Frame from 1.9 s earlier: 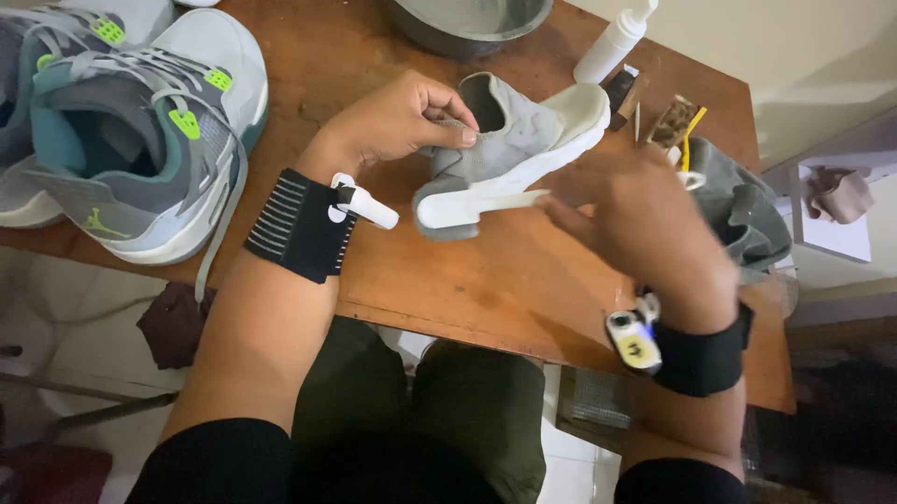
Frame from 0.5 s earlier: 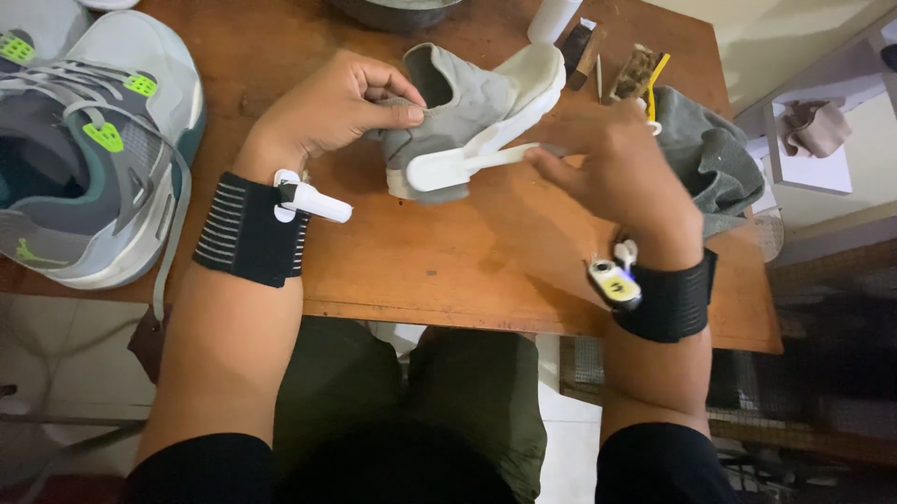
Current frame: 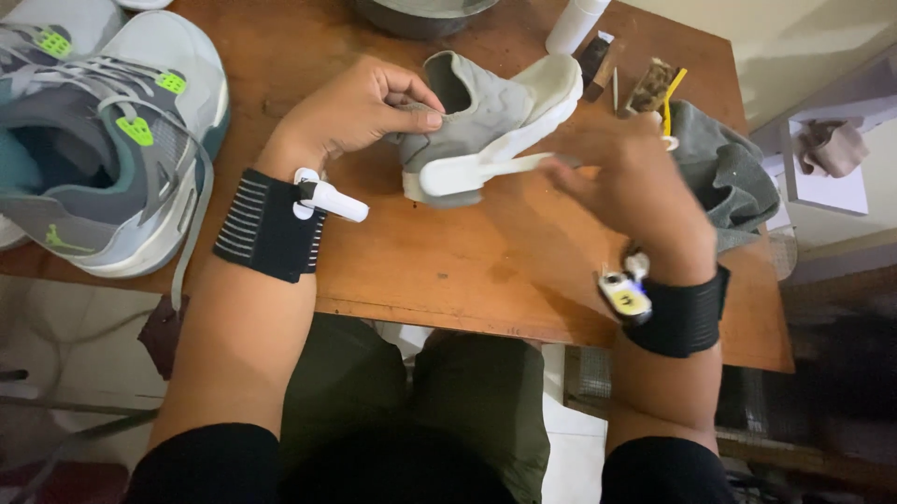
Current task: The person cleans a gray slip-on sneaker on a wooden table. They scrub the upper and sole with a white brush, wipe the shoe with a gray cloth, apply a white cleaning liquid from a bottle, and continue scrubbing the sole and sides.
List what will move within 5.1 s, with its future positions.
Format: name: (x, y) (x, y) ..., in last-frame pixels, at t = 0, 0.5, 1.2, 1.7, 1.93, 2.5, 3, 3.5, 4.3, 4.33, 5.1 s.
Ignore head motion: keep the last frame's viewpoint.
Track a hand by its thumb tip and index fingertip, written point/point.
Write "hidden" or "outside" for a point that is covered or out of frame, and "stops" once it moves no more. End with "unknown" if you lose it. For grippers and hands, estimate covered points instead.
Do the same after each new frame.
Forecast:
gray slip-on sneaker: (491, 120) (491, 119) (452, 91) (457, 85) (459, 89) (456, 81) (458, 82) (457, 82) (462, 83) (462, 84) (461, 97)
white long-handled scrub brush: (524, 165) (524, 162) (564, 105) (539, 117) (587, 96) (592, 92) (588, 99) (580, 102) (623, 105) (616, 107) (612, 119)
left hand: (442, 123)/(442, 118) (440, 123)/(441, 117) (405, 83)/(409, 78) (399, 77)/(407, 77) (410, 92)/(405, 85) (408, 79)/(402, 78) (407, 78)/(406, 77) (404, 77)/(406, 74) (403, 80)/(402, 76) (401, 81)/(401, 76) (398, 93)/(399, 95)
right hand: (542, 161)/(555, 166) (545, 164)/(551, 155) (586, 106)/(586, 104) (560, 119)/(562, 117) (609, 98)/(613, 107) (617, 97)/(613, 90) (611, 103)/(616, 111) (602, 105)/(618, 125) (644, 110)/(640, 105) (638, 115)/(634, 109) (629, 124)/(625, 124)

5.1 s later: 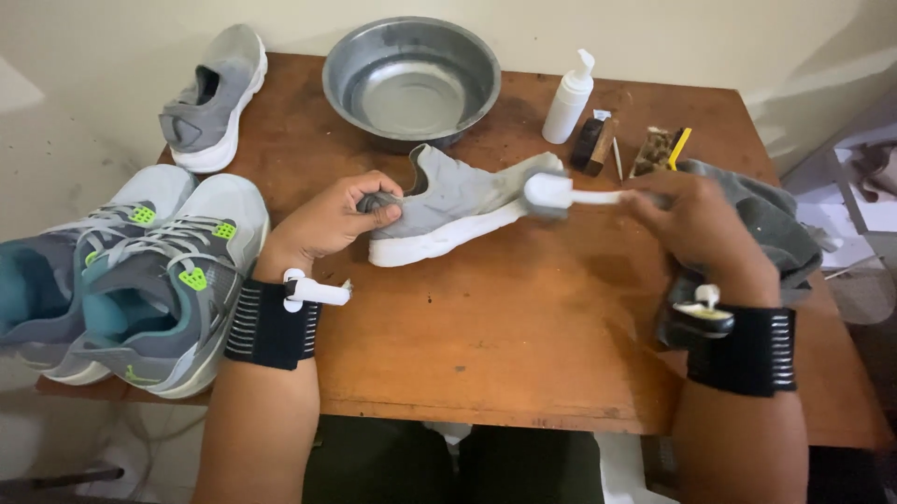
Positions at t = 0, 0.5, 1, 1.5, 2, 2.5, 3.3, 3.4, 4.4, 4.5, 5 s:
white long-handled scrub brush: (608, 197) (601, 200) (590, 209) (567, 208) (611, 195) (497, 242) (650, 227) (639, 240) (596, 277) stops
gray cloth: (764, 241) (764, 241) (764, 241) (764, 241) (764, 241) (764, 241) (764, 241) (764, 241) (764, 241) (764, 241) (770, 283)
right hand: (625, 201)/(623, 199) (616, 207)/(614, 206) (594, 214)/(593, 204) (572, 212)/(570, 205) (620, 196)/(665, 221) (502, 245)/(510, 238) (666, 209)/(662, 230) (646, 215)/(658, 246) (705, 190)/(704, 216) (760, 182)/(756, 216) (874, 234)/(864, 241)

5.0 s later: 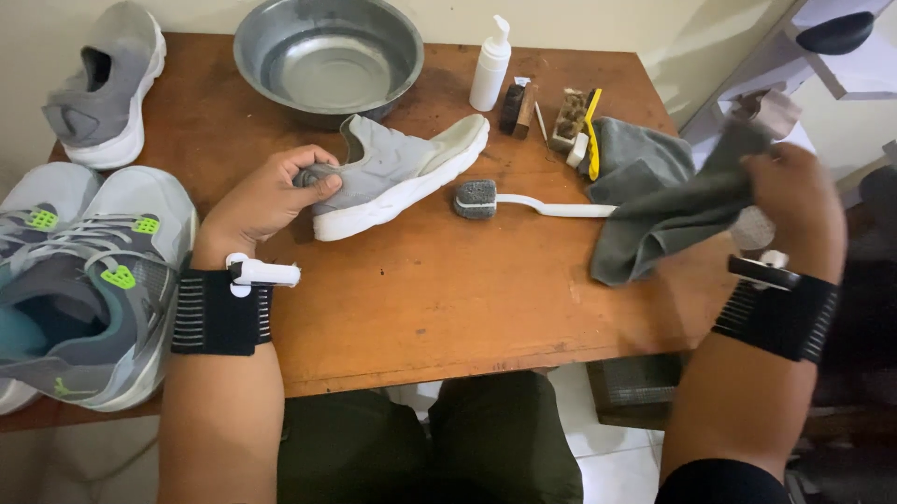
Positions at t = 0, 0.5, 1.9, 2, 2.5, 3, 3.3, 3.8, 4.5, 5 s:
gray cloth: (676, 210) (760, 171) (509, 239) (502, 238) (462, 244) (454, 193) (413, 228) (405, 229) (417, 241) (411, 257)
left hand: (341, 179)/(341, 179) (341, 182)/(338, 179) (350, 187)/(350, 183) (349, 186)/(351, 182) (348, 190)/(351, 182) (347, 184)/(350, 179) (347, 186)/(352, 178) (346, 181)/(349, 174) (353, 192)/(358, 181) (358, 194)/(361, 181)
right hand: (750, 165)/(743, 173) (890, 57)/(837, 71) (439, 208)/(427, 184) (430, 211)/(415, 191) (397, 244)/(368, 225) (548, 124)/(538, 95) (451, 197)/(424, 173) (388, 240)/(361, 222) (346, 275)/(331, 268) (384, 286)/(373, 288)

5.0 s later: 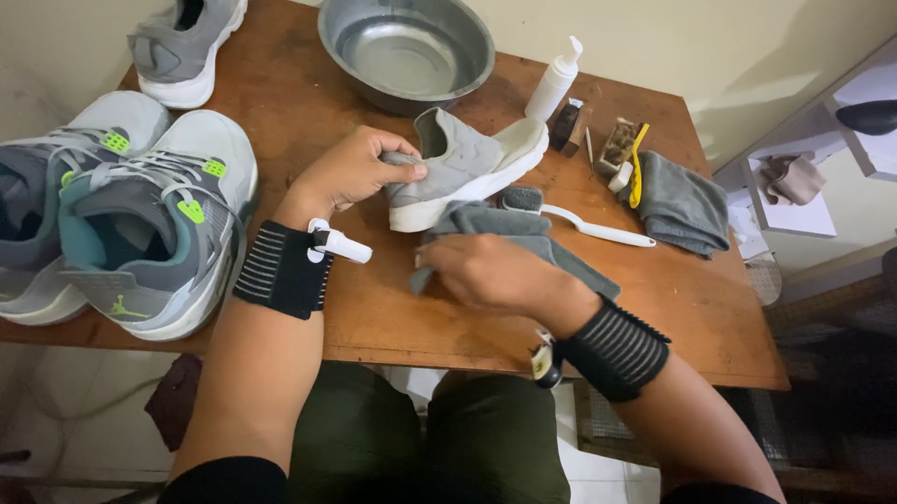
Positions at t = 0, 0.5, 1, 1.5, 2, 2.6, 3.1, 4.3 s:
gray cloth: (512, 235) (493, 198) (497, 225) (494, 227) (567, 196) (529, 215) (542, 240) (551, 240)
right hand: (440, 267)/(424, 268) (505, 190)/(495, 158) (413, 233)/(398, 218) (410, 268)/(396, 265) (616, 137)/(609, 124) (461, 223)/(438, 201) (543, 190)/(530, 170) (461, 233)/(443, 203)

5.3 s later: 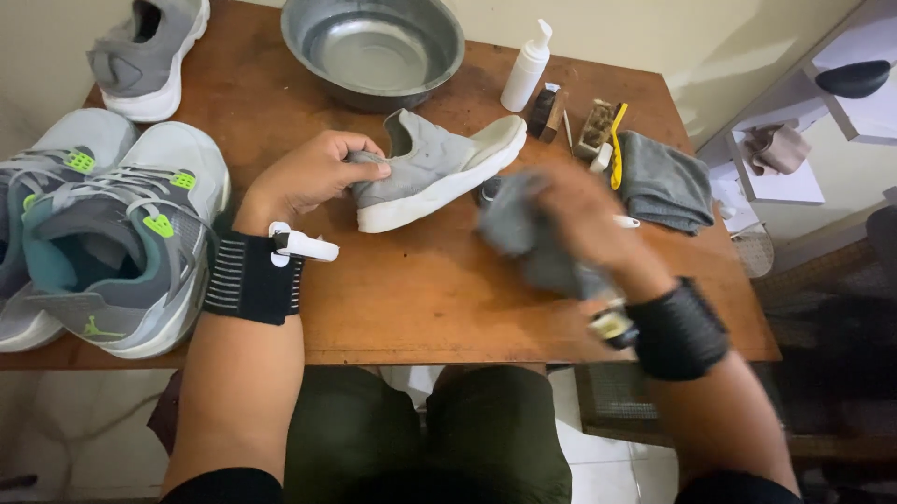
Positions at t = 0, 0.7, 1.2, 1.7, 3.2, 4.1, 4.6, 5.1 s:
gray slip-on sneaker: (433, 168) (432, 169) (427, 166) (427, 162) (427, 191) (415, 194) (417, 185) (418, 183)
gray cloth: (533, 235) (658, 251) (675, 220) stops
left hand: (382, 174)/(386, 170) (388, 167)/(377, 180) (388, 158)/(388, 164) (388, 144)/(389, 158) (402, 171)/(402, 129) (421, 161)/(413, 134) (425, 169)/(417, 105) (426, 174)/(423, 122)
right hand: (551, 191)/(527, 180) (676, 169)/(672, 171) (536, 182)/(543, 121) (439, 226)/(421, 161) (487, 151)/(471, 157) (444, 209)/(450, 189) (526, 116)/(529, 111) (524, 75)/(542, 58)

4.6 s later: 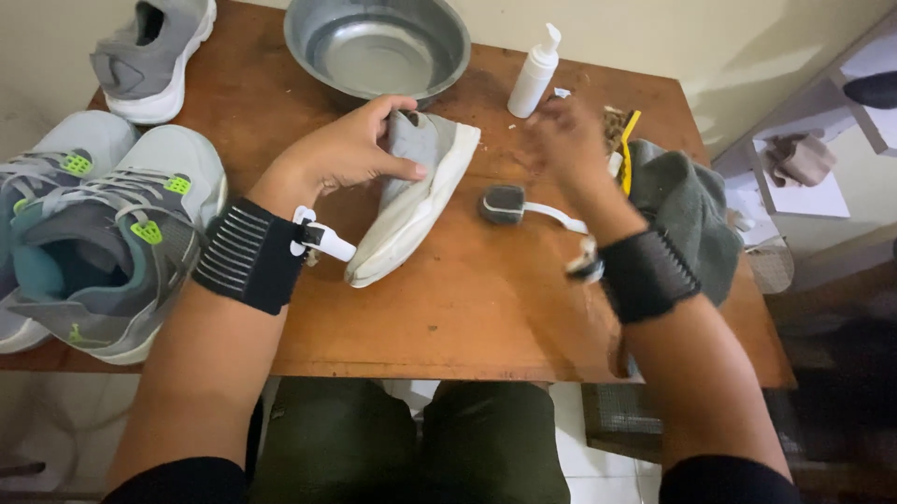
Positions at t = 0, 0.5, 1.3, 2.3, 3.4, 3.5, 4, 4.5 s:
gray slip-on sneaker: (415, 190) (417, 188) (421, 186) (427, 156) (419, 159) stops
white pump bottle: (534, 74) (531, 74) (545, 76) (521, 197) (513, 189) (503, 192) (474, 197) (462, 208)
left hand: (423, 175)/(418, 107) (424, 180)/(424, 125) (416, 248)/(414, 142) (372, 199)/(380, 163) (362, 210)/(370, 169) stops
right hand: (533, 120)/(536, 116) (534, 76)/(554, 59) (556, 68)/(566, 62) (502, 187)/(523, 130) (497, 185)/(514, 130) (484, 185)/(501, 134) (461, 194)/(471, 154) (437, 199)/(450, 143)

